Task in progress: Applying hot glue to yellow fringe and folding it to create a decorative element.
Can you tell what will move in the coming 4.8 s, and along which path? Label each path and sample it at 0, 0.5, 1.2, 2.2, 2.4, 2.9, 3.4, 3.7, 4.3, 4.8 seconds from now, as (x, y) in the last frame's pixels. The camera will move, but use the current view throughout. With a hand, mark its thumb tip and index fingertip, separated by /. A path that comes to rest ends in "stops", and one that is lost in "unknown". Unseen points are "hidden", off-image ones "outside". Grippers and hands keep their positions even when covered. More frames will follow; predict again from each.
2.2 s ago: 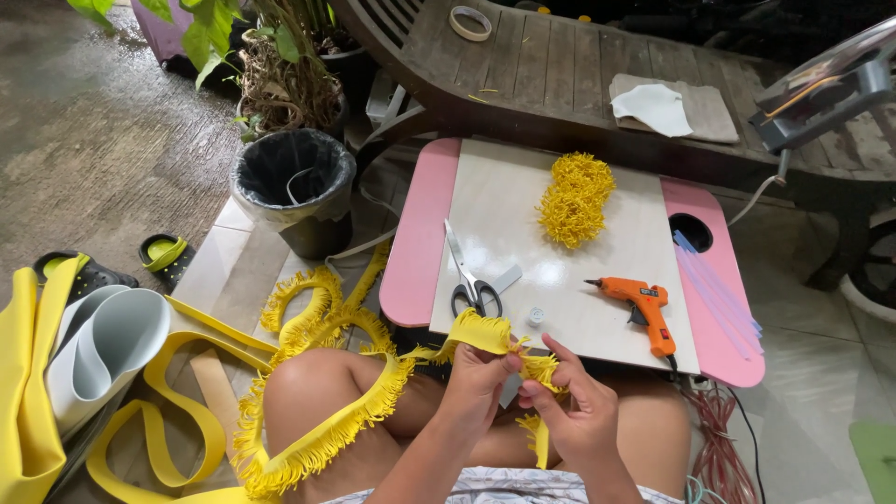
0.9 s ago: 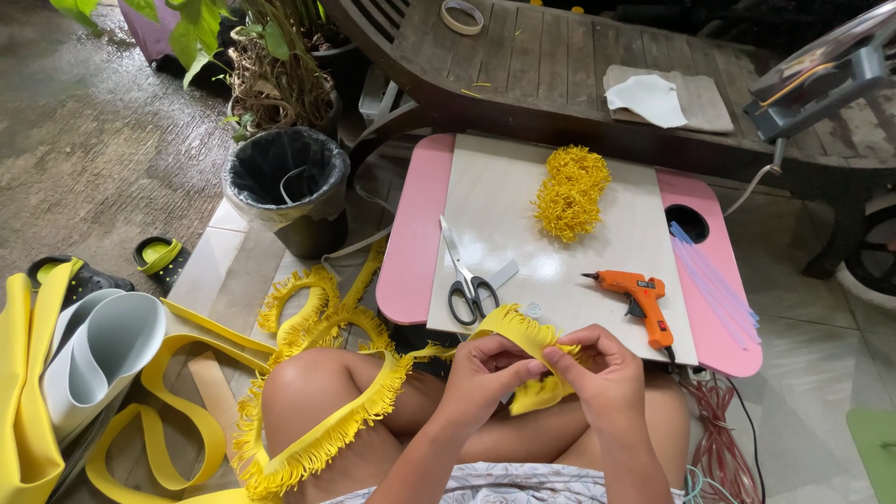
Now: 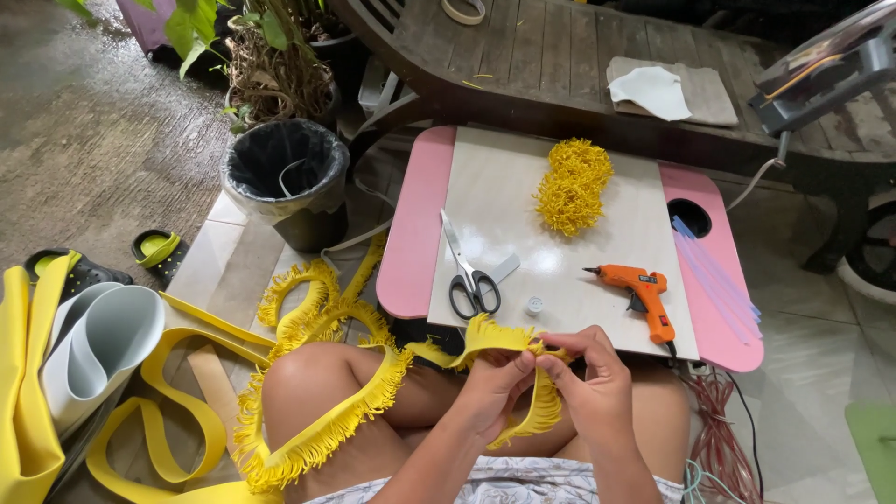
short yellow fringed strip: (524, 343) (519, 363) (532, 354) (530, 351) (536, 358) (533, 358) (523, 358) (512, 357) (527, 353) (513, 349)
left hand: (531, 355)/(534, 344) (544, 392)/(542, 371) (528, 378)/(530, 362) (530, 373)/(529, 351) (532, 377)/(531, 353) (530, 366)/(528, 345) (545, 374)/(539, 354) (538, 374)/(524, 356) (528, 365)/(528, 348) (523, 364)/(517, 345)
right hand: (541, 363)/(545, 341) (541, 364)/(530, 354) (537, 375)/(556, 342) (538, 370)/(551, 326) (540, 370)/(559, 332) (544, 377)/(546, 334) (549, 367)/(549, 355) (553, 366)/(559, 361) (532, 376)/(550, 364) (533, 383)/(550, 368)

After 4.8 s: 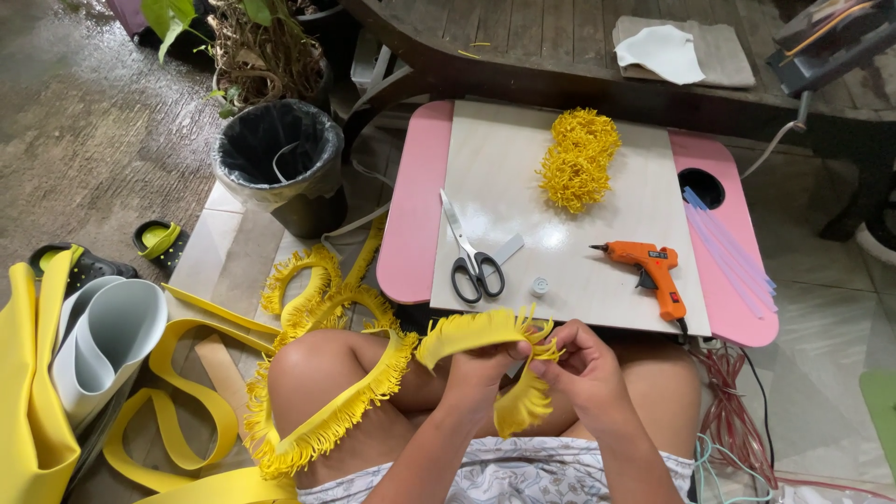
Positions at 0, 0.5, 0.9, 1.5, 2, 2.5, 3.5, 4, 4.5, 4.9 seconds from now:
short yellow fringed strip: (515, 336) (540, 337) (542, 328) (540, 342) (513, 342) (518, 337) (517, 359) (509, 339) (526, 333) (532, 337)
left hand: (525, 351)/(519, 331) (517, 336)/(516, 309) (537, 345)/(535, 323) (543, 369)/(546, 345) (528, 358)/(525, 339) (538, 365)/(530, 342) (557, 371)/(537, 355) (522, 353)/(512, 319) (530, 355)/(528, 329) (535, 365)/(535, 351)
right hand: (536, 371)/(554, 354) (551, 366)/(552, 347) (547, 345)/(551, 326) (549, 362)/(570, 345) (560, 344)/(544, 327) (549, 353)/(558, 342) (549, 352)/(545, 346) (557, 356)/(554, 356) (550, 358)/(546, 322) (544, 358)/(561, 338)

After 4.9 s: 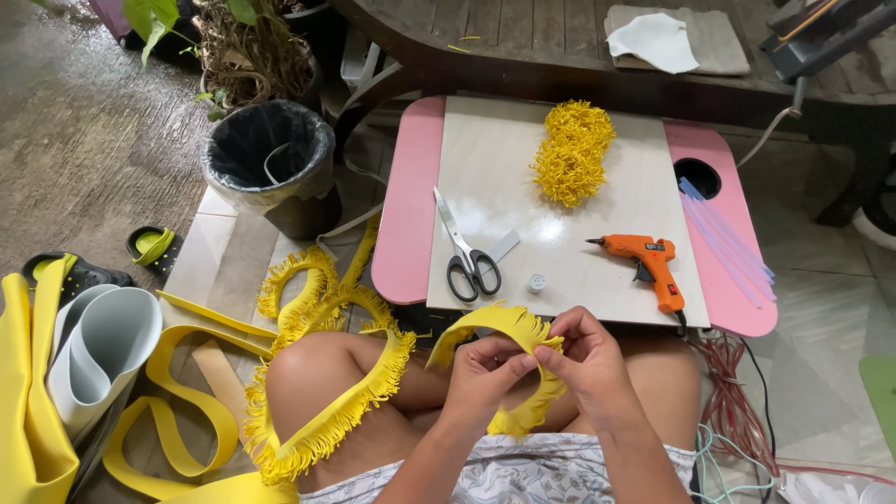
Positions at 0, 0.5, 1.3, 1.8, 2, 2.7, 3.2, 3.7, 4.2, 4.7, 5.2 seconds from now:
short yellow fringed strip: (526, 336) (493, 342) (502, 324) (513, 329) (512, 327) (416, 313) (434, 298) (473, 295) (452, 301) (441, 327) (479, 317)
black-handled scissors: (465, 252) (465, 252) (465, 252) (465, 252) (465, 252) (436, 261) (527, 343) (538, 377) (542, 387) (614, 384) (571, 384)
left hand: (530, 364)/(530, 350) (503, 352)/(512, 343) (501, 348)/(505, 336) (510, 354)/(514, 337) (502, 348)/(508, 334) (390, 321)/(400, 301) (415, 305)/(427, 289) (464, 304)/(471, 295) (470, 315)/(471, 293) (465, 316)/(465, 313) (473, 318)/(484, 297)
right hand: (539, 357)/(556, 336) (567, 334)/(558, 321) (531, 360)/(534, 358) (526, 359)/(550, 338) (539, 344)/(541, 331) (448, 294)/(455, 262) (544, 384)/(525, 332) (553, 416)/(542, 371) (576, 426)/(550, 391) (641, 413)/(622, 397) (602, 432)/(583, 392)

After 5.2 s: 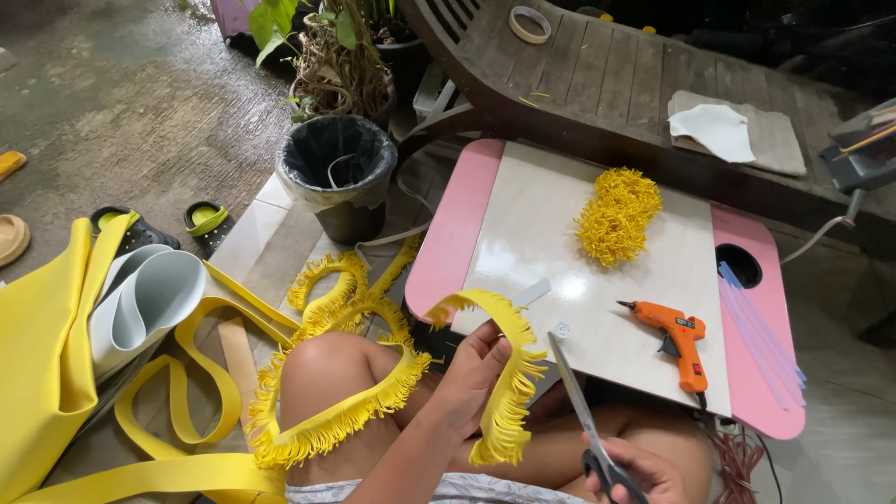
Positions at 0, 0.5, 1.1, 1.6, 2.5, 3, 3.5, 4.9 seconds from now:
short yellow fringed strip: (514, 343) (520, 340) (503, 340) (495, 340) (525, 368) (521, 358) (489, 348) (499, 349)
black-handled scissors: (589, 431) (572, 436) (568, 443) (628, 456) (582, 438) (572, 443) (618, 450) (609, 458)
left hand: (509, 342)/(521, 326) (516, 358)/(519, 357) (516, 365)/(516, 338) (514, 352)/(515, 335) (512, 352)/(521, 352) (518, 358)/(516, 336) (495, 340)/(495, 331) (494, 340)/(499, 332)
right hand: (613, 489)/(600, 443) (592, 486)/(577, 441) (600, 498)/(584, 460) outside/(638, 470) (608, 485)/(590, 446) (598, 487)/(581, 451) (644, 503)/(624, 464) outside/(614, 465)

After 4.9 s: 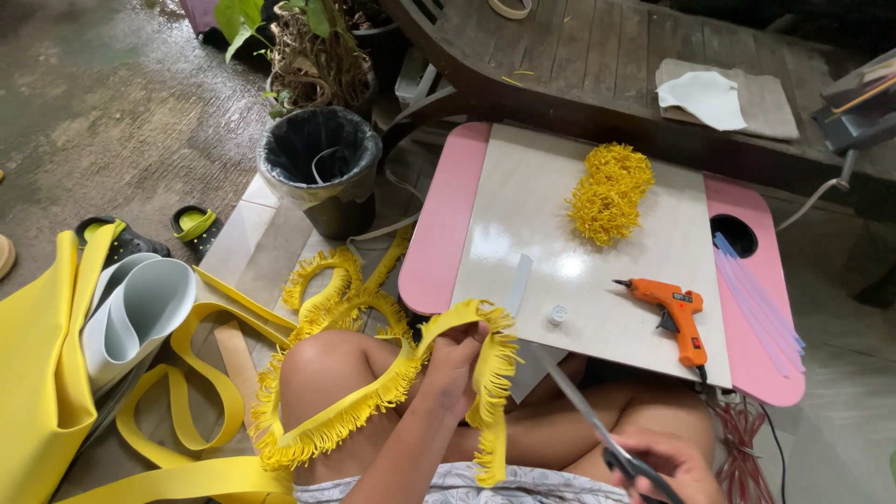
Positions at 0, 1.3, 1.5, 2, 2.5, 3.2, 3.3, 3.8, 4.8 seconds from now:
short yellow fringed strip: (490, 336) (522, 346) (526, 346) (514, 338) (474, 333) (523, 366) (519, 366) (507, 359) (529, 384)
black-handled scissors: (605, 437) (585, 426) (581, 418) (576, 426) (609, 430) (580, 426) (579, 426) (571, 426) (582, 423)
left hand: (484, 327)/(489, 318) (516, 346)/(512, 321) (521, 353)/(516, 324) (510, 347)/(508, 338) (474, 326)/(472, 312) (521, 387)/(526, 357) (513, 375)/(524, 360) (505, 361)/(510, 344) (521, 377)/(526, 355)
right hand: (630, 480)/(610, 443) (604, 464)/(591, 424) (597, 461)/(586, 420) (598, 465)/(583, 429) (635, 473)/(616, 440) (607, 469)/(590, 426) (606, 470)/(589, 429) (597, 469)/(580, 429) (608, 464)/(592, 428)

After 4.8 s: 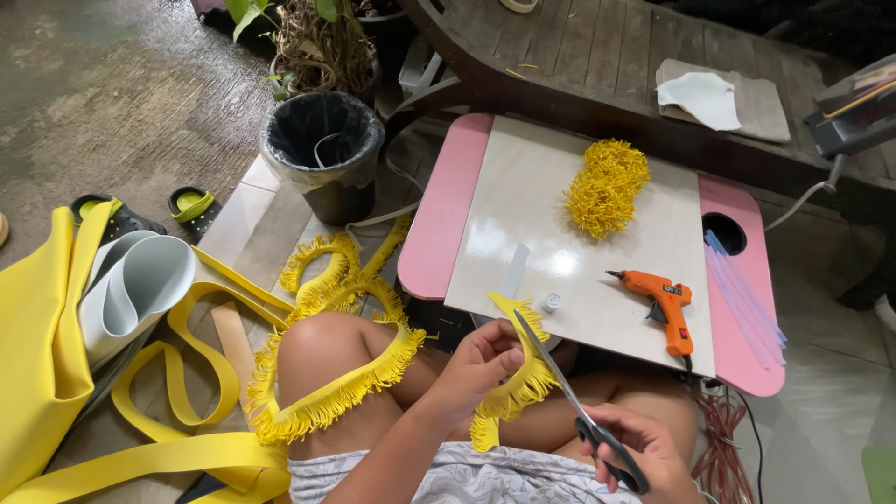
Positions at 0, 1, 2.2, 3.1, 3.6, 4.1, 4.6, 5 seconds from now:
short yellow fringed strip: (529, 367) (532, 336) (522, 353) (519, 347) (534, 347) (535, 348) (504, 348) (500, 355)
black-handled scissors: (578, 409) (564, 398) (607, 401) (564, 399) (549, 390) (548, 394) (592, 388) (597, 388)
left hand: (522, 360)/(526, 340) (511, 333)/(522, 320) (516, 339)/(516, 332) (508, 330)/(509, 328) (514, 335)/(520, 322) (508, 336)/(514, 327) (486, 317)/(498, 315) (494, 322)/(501, 324)
right hand: (602, 447)/(587, 414) (581, 438)/(569, 403) (627, 447)/(609, 406) (568, 429)/(564, 388) (558, 432)/(554, 394) (569, 432)/(548, 399) (610, 424)/(590, 391) (618, 427)/(600, 396)

